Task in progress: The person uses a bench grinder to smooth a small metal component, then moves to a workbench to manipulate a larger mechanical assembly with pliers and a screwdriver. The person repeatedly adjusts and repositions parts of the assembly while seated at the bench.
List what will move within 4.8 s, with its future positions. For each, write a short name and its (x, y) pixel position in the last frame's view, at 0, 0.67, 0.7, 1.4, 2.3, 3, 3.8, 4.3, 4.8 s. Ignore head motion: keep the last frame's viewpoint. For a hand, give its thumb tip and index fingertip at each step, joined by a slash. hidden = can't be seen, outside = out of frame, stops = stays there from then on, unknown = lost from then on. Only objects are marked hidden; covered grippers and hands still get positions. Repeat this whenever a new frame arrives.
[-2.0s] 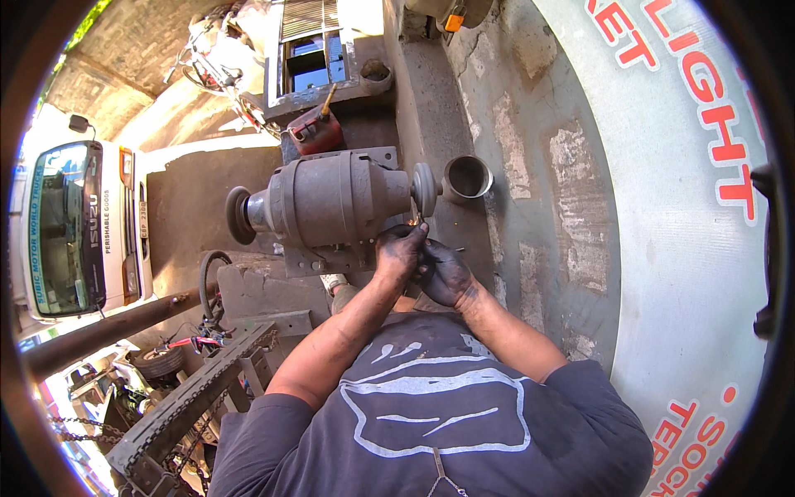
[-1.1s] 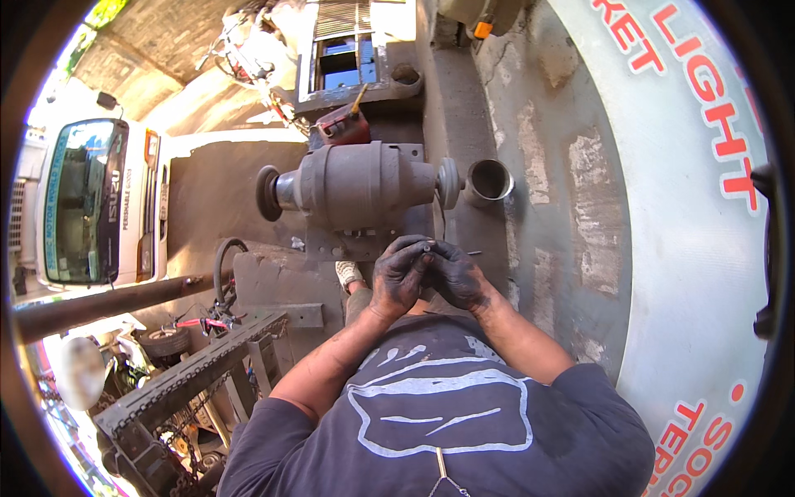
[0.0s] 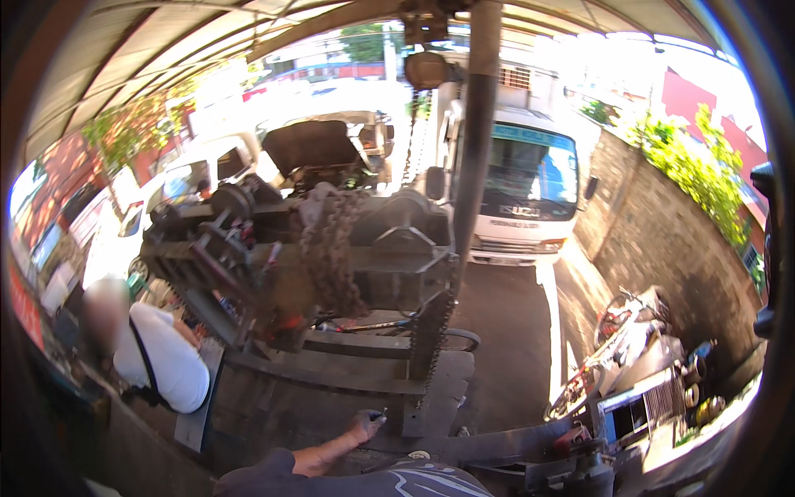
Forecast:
small metal screw: (383, 411) (306, 472) (304, 472) (156, 481) hidden hidden hidden hidden hidden
left hand: (387, 418)/(381, 416) (310, 475)/(309, 476) (307, 474)/(306, 476) (157, 482)/(161, 479) unknown
right hand: (541, 425)/(534, 426) (393, 436)/(396, 439) (386, 439)/(391, 442) (303, 423)/(309, 421) (138, 441)/(143, 441) (106, 391)/(110, 392) (74, 406)/(77, 407) (67, 409)/(69, 409) unknown

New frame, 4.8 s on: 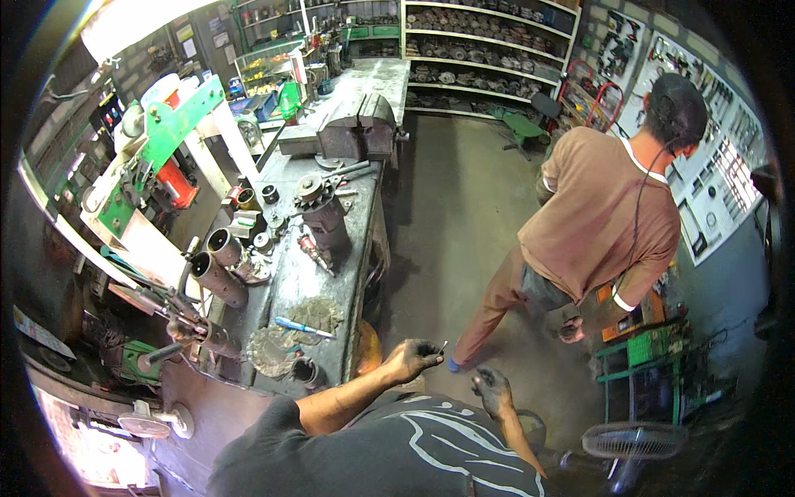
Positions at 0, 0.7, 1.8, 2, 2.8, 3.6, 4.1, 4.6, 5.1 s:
small metal screw: (443, 347) (440, 222) hidden hidden hidden hidden hidden hidden hidden
left hand: (442, 358)/(435, 354) (424, 241)/(403, 235) (311, 196)/(290, 207) (308, 197)/(291, 211) (309, 198)/(293, 208) (308, 196)/(293, 205) (307, 200)/(290, 211) stops
right hand: (474, 379)/(477, 369) (445, 215)/(441, 209) (330, 196)/(322, 193) (332, 196)/(322, 196) (333, 201)/(327, 196) (335, 198)/(325, 200) (337, 189)/(327, 184) (342, 190)/(331, 187) (341, 189)/(327, 183)

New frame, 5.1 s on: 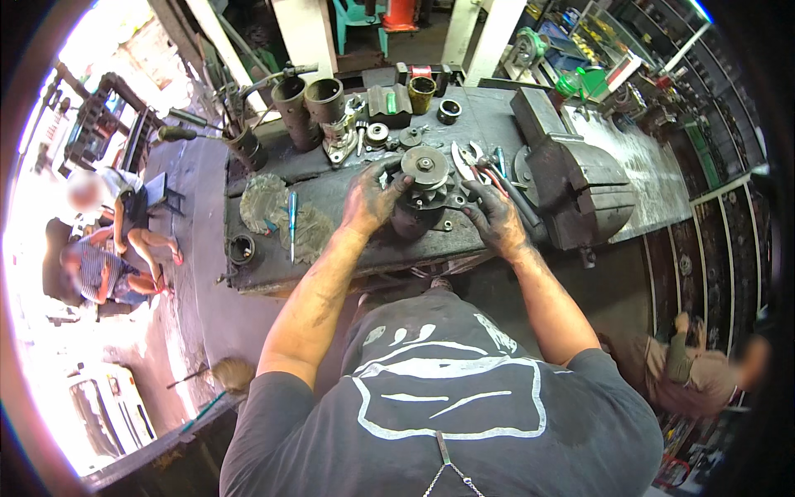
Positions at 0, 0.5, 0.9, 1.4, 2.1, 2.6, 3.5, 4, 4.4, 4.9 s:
ball-peen hammer with dark handle: (518, 203) (518, 194) (519, 188) (486, 228) (485, 225) (488, 229) (464, 224) (470, 204) stops
left hand: (414, 180)/(400, 160) (382, 200)/(393, 153) (398, 221)/(377, 153) (392, 206)/(402, 192) (393, 200)/(400, 191) (395, 205)/(398, 191) (333, 265)/(329, 246) (401, 249)/(372, 195) (402, 246)/(404, 186) (317, 227)/(312, 222)
right hand: (467, 209)/(468, 185) (512, 207)/(517, 192) (506, 199)/(509, 190) (477, 241)/(485, 231) (480, 234)/(488, 232) (480, 239)/(487, 242) (472, 233)/(467, 219) (470, 225)/(470, 201) (417, 244)/(414, 219) (461, 162)/(460, 152)

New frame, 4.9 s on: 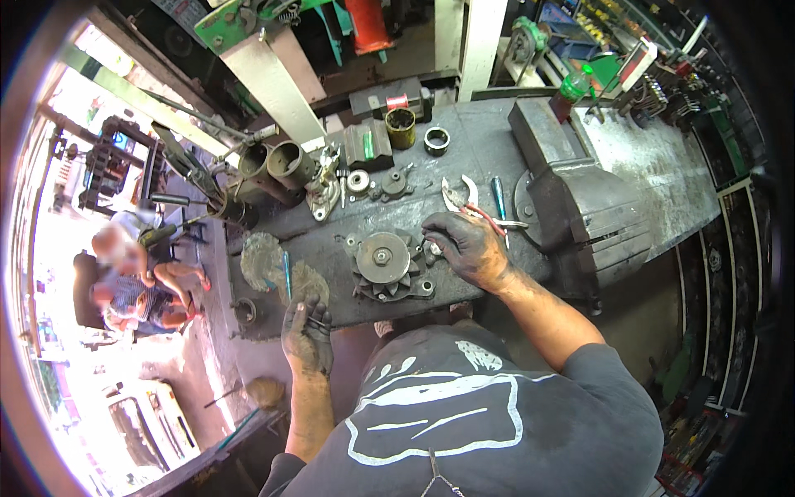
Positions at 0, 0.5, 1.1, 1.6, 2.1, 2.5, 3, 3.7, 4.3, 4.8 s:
screwdriver with thick dark blue handle: (499, 203) (499, 203) (499, 203) (499, 203) (498, 191) (502, 153) (408, 250) (374, 279) (368, 291) (362, 301)
left hand: (299, 305)/(297, 293) (310, 306)/(303, 296) (317, 270)/(311, 260) (361, 250)/(366, 233) (374, 279)/(355, 230) (360, 275)/(352, 234) (386, 302)/(373, 268) (389, 296)/(384, 283) (379, 290)/(367, 289) (397, 288)/(401, 270)
right hand: (429, 237)/(428, 224) (425, 250)/(406, 227) (435, 259)/(427, 243) (439, 265)/(433, 240) (499, 199)/(503, 186) (497, 167)/(507, 133) (410, 259)/(411, 194) (386, 277)/(357, 239) (362, 283)/(338, 250) (377, 305)/(359, 273)

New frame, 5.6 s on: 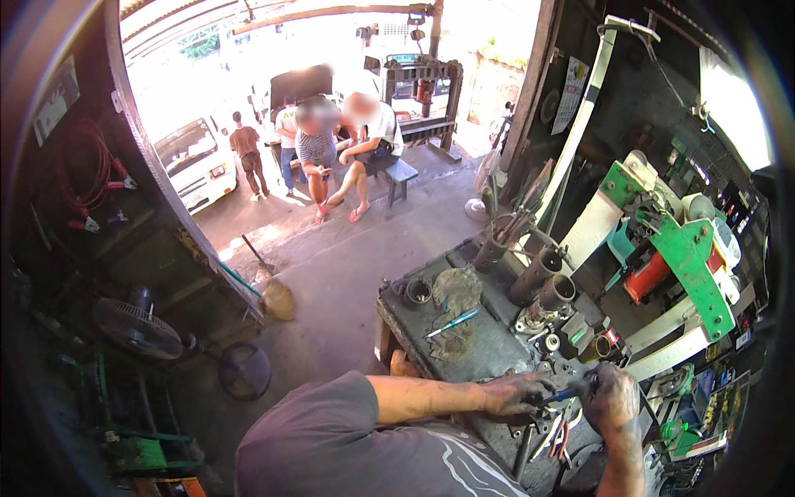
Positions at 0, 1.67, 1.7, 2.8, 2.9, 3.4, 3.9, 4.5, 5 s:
left hand: (532, 411)/(547, 399) (524, 424)/(560, 379) stops
right hand: (580, 390)/(594, 381) (570, 391)/(591, 388) (571, 390)/(591, 389) (574, 400)/(591, 378) (564, 405)/(584, 384) (576, 394)/(590, 384) (573, 387)/(592, 381) (575, 394)/(589, 386) (570, 393)/(587, 387)

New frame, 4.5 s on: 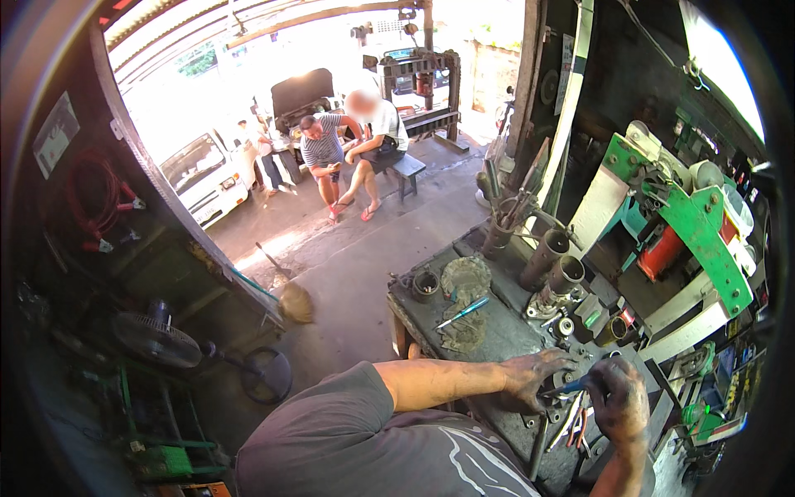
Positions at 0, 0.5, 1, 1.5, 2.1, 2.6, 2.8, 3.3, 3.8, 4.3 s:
alternator with pulley and fan: (562, 383) (560, 383) (550, 388) (546, 391) (555, 386) (558, 385) (554, 390) stops
screwdriver with thick dark blue handle: (574, 386) (573, 384) (576, 379) (583, 376) (576, 379) (573, 388) (590, 376) (591, 384) (590, 385) (584, 381)
right hand: (583, 380)/(598, 371) (579, 379)/(596, 372) (574, 389)/(571, 376) (595, 385)/(566, 374) (591, 367)/(584, 354) (603, 369)/(591, 361) (608, 371)/(588, 350) (601, 398)/(575, 385) (594, 395)/(577, 382) (583, 380)/(567, 369)

